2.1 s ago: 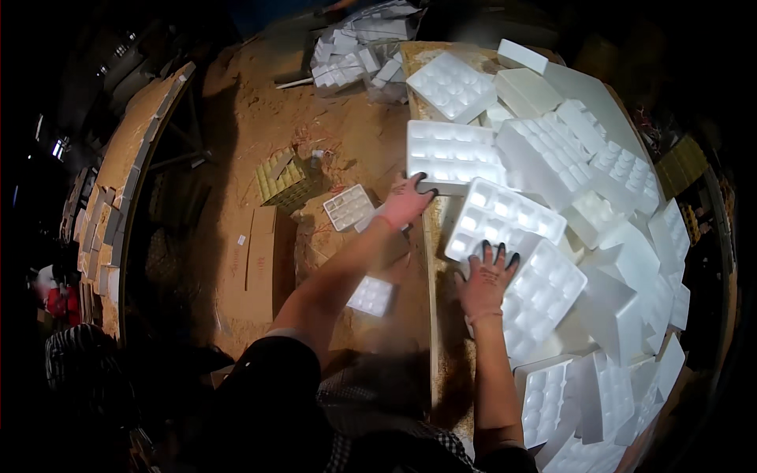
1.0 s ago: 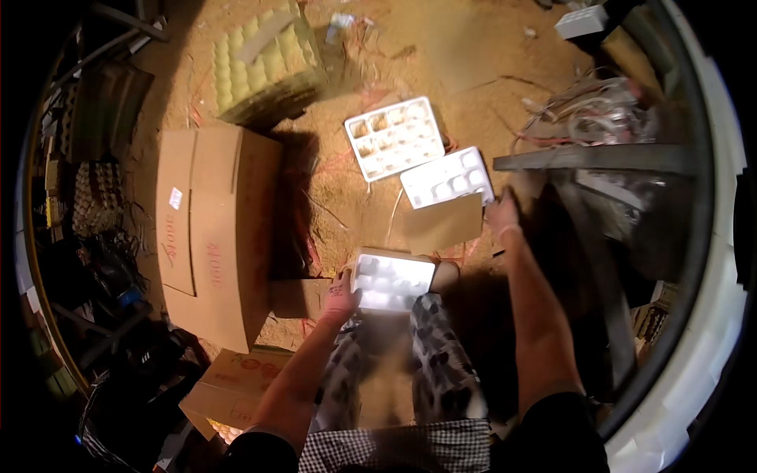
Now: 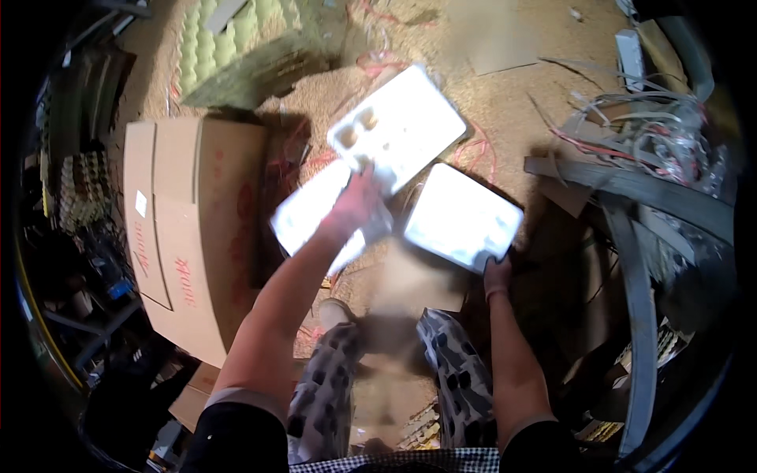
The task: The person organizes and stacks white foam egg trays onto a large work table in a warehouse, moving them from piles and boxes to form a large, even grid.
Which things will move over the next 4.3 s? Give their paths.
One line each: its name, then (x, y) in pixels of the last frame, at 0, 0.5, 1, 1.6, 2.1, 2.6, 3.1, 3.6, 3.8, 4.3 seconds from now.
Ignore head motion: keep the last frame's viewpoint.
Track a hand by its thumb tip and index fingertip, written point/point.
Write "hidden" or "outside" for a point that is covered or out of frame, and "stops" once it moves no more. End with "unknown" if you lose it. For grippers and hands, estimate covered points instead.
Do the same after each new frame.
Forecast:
white foam egg tray: (325, 216) outside hidden hidden hidden hidden hidden hidden hidden hidden
white foam egg tray: hidden hidden (711, 199) (711, 199) (703, 316) (692, 259) (701, 380) (691, 390) stops
left hand: (358, 199)/(362, 191) outside/(123, 457) unknown

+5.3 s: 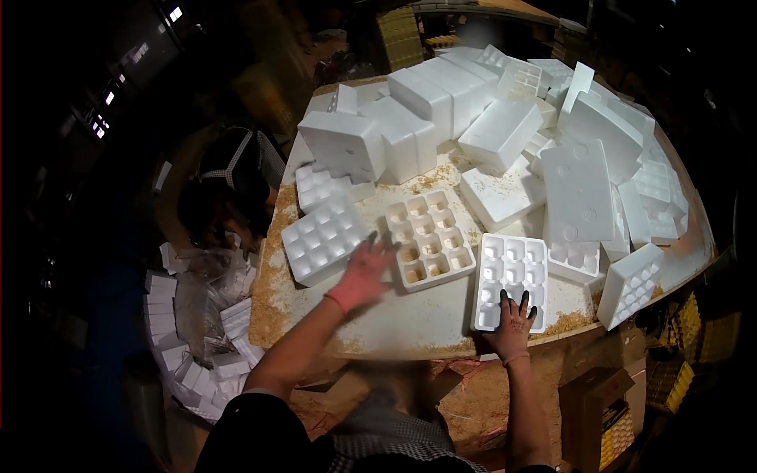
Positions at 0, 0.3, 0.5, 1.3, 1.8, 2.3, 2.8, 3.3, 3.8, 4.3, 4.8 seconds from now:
white foam egg tray: (325, 186) (325, 186) (325, 186) (325, 186) (325, 186) (325, 186) (316, 184) (270, 188) (285, 199) stops
brown-stained foam egg tray: (428, 239) (428, 239) (428, 239) (326, 297) (310, 297) stops
white foam egg tray: (324, 236) (310, 249) (279, 261) (257, 265) stops
white foam egg tray: (511, 281) (480, 273) (462, 301) (401, 302) (395, 306) (386, 305) (386, 305) (386, 305) (386, 305) (386, 290) (374, 302)
white foam egg tray: (577, 192) (577, 192) (577, 192) (577, 192) (578, 193) (451, 306) (451, 306) (451, 306) (451, 306) (478, 319) (474, 304)
white foam egg tray: hidden hidden hidden hidden (473, 228) (370, 213) (381, 217) (322, 202) (339, 221) stops
left hand: (385, 290)/(391, 248) (286, 301)/(292, 269) (280, 309)/(282, 291) (320, 354)/(326, 314) (385, 353)/(391, 313) (335, 245)/(337, 211) (295, 210)/(297, 196) (295, 219)/(286, 210) (259, 245)/(251, 222) (364, 356)/(376, 318) (430, 376)/(462, 340)
right hand: (480, 333)/(504, 292) (473, 331)/(471, 294) (462, 360)/(457, 323) (386, 350)/(386, 319) (589, 218)/(622, 217) (501, 227)/(525, 181) (371, 262)/(373, 216) (319, 242)/(318, 213) (397, 217)/(408, 184) (468, 369)/(478, 347) (513, 314)/(509, 302)

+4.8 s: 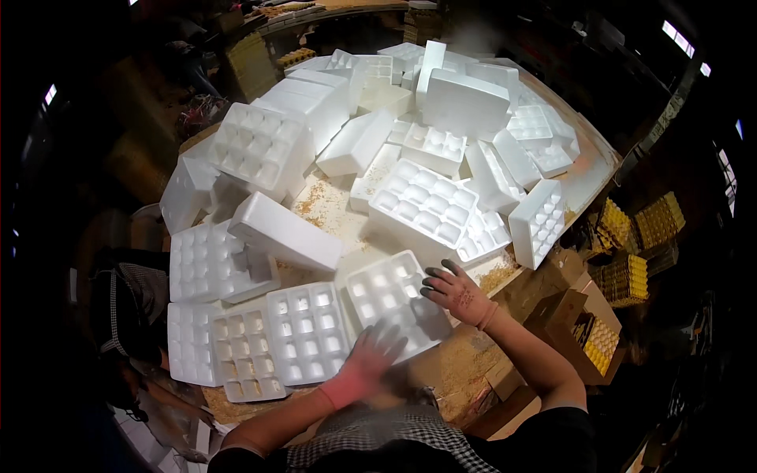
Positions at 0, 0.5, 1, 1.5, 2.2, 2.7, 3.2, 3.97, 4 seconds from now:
white foam egg tray: (199, 263) (199, 263) (199, 263) (199, 263) (199, 263) (199, 263) (199, 263) (180, 278) (182, 278)
white foam egg tray: (396, 302) (368, 310) (378, 296) stops
white foam egg tray: (423, 207) (400, 253) (447, 257) (453, 254) stops
white foam egg tray: (287, 231) (287, 231) (287, 231) (257, 281) (208, 237) (376, 218) (367, 195) (335, 210) (335, 210)
off-white foam egg tray: (260, 148) (260, 148) (260, 148) (314, 183) (301, 241) (296, 237) (296, 237) (216, 239) (198, 238)
left hand: (388, 381)/(399, 338) (403, 357)/(399, 325) (350, 316)/(328, 276) (251, 334)/(220, 302) (217, 303)/(174, 292) (396, 285)/(405, 260) (180, 299)/(170, 289) (188, 300)/(180, 293) (189, 300)/(181, 293)
right hand: (437, 297)/(428, 288) (444, 291)/(447, 245) (462, 302)/(466, 271) (338, 236)/(329, 201) (341, 256)/(317, 229) (416, 219)/(410, 209) (382, 166)/(381, 148) (312, 261)/(296, 235) (323, 252)/(310, 222)

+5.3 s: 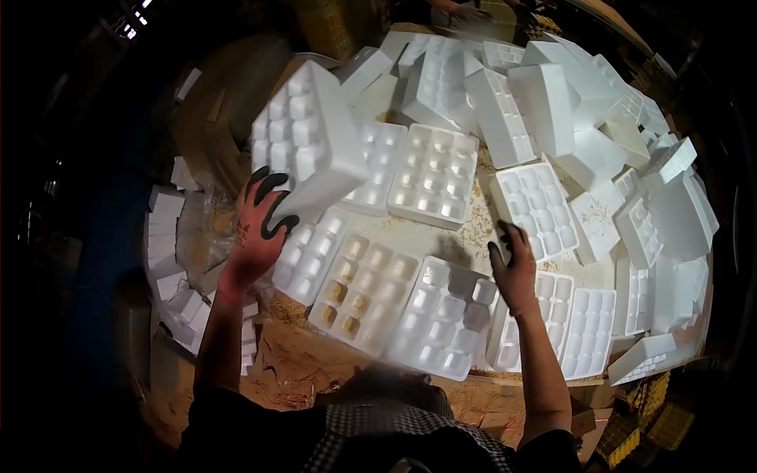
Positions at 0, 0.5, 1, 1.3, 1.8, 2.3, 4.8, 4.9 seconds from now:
white foam egg tray: (305, 140) (235, 153) (340, 146) (338, 157) (350, 165) stops
white foam egg tray: (307, 254) (307, 254) (307, 254) (307, 254) (307, 262) (313, 283) stops
white foam egg tray: (444, 317) (444, 317) (444, 317) (444, 317) (470, 301) stops
white foam egg tray: (375, 166) (359, 161) (400, 179) (415, 185) stops
left hand: (290, 224)/(290, 192) (245, 216)/(244, 192) (311, 180)/(325, 174) (303, 196)/(323, 189) (276, 270)/(273, 265) (512, 368)/(539, 340) (609, 395)/(625, 376) (609, 396)/(625, 376)
right hand: (491, 250)/(500, 224) (382, 215)/(371, 183) (443, 239)/(435, 212) (434, 275)/(436, 242) (458, 359)/(461, 331) (567, 364)/(595, 351) (666, 328)/(676, 314) (666, 324)/(678, 309)

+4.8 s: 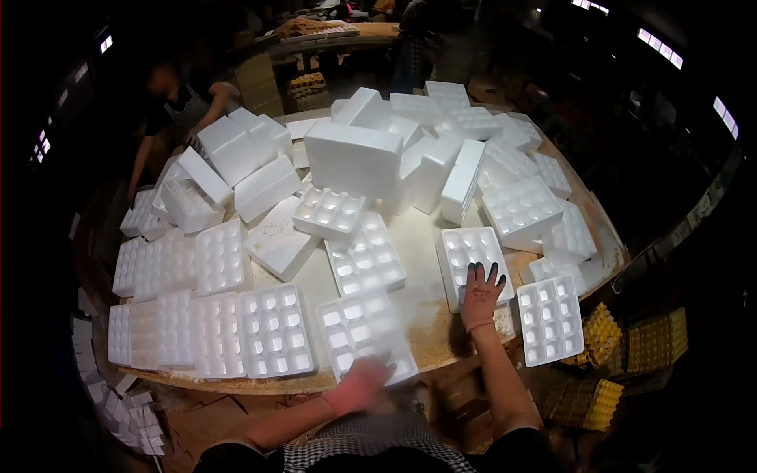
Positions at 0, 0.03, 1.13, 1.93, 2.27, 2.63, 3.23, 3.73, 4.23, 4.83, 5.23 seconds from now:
white foam egg tray: (364, 337) (361, 340) (307, 335) (307, 335) (307, 335) (307, 335) (307, 335) (307, 335) hidden hidden hidden
white foam egg tray: (475, 266) (473, 267) (411, 321) (425, 317) (351, 326) stops
white foam egg tray: (550, 319) (550, 319) (559, 280) (541, 277) stops
white foam egg tray: hidden hidden hidden (349, 241) (348, 229) (347, 205) (349, 200) (338, 212) (351, 220) (338, 236) (346, 222)
sawdust-specked foam egg tray: (282, 238) (282, 238) (282, 238) (282, 238) (282, 238) (286, 221) (287, 235) (279, 235) hidden hidden hidden
white foam egg tray: hidden hidden hidden hidden hidden (407, 203) (403, 215) (403, 215) (446, 200) (402, 237) (399, 250)
left hand: (379, 398)/(394, 371) (377, 399)/(392, 371) (422, 378)/(432, 342) (415, 338)/(413, 315) (293, 277)/(278, 248) (299, 261)/(285, 237) (321, 278)/(311, 244) (279, 285)/(295, 269) (368, 277)/(367, 249) (330, 267)/(341, 251) (371, 253)/(368, 226)
right hand: (463, 291)/(467, 268) (454, 287)/(458, 261) (516, 304)/(534, 281) (522, 311)/(528, 286) (343, 282)/(332, 242) (386, 246)/(399, 208) (348, 257)/(341, 236) (343, 269)/(335, 249) (449, 229)/(481, 194) (449, 234)/(434, 224) (448, 187)/(449, 172)

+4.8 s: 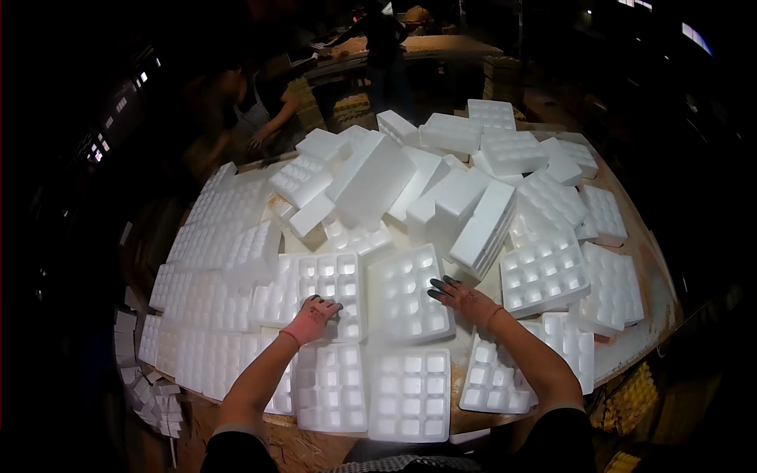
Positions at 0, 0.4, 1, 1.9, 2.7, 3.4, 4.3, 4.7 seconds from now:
white foam egg tray: (570, 351) (570, 351) (570, 351) (570, 351) (570, 351) (503, 347) (558, 327) (558, 327)
white foam egg tray: (358, 236) (358, 236) (362, 228) (464, 289) (484, 242) (467, 260) stops
white foam egg tray: (544, 272) (544, 272) (544, 272) (544, 272) (602, 263) (599, 267) (599, 267) (610, 249)
white foam egg tray: hidden hidden hidden hidden hidden (611, 360) (609, 331) (607, 341)
white foam egg tray: hidden hidden hidden (622, 293) (622, 293) (622, 293) (630, 312) (647, 308)
left hand: (326, 321)/(339, 306) (366, 314)/(364, 286) (362, 324)/(361, 298) (411, 323)/(410, 294) (478, 291)/(485, 277) (491, 377)/(504, 354) (604, 361)/(610, 330) (599, 293)/(607, 287)
right hand: (454, 301)/(437, 289) (460, 244)/(462, 225) (396, 244)/(391, 229) (477, 304)/(488, 279) (613, 308)/(622, 290) (584, 395)/(594, 381) (642, 340)/(645, 318) (635, 310)/(657, 274)

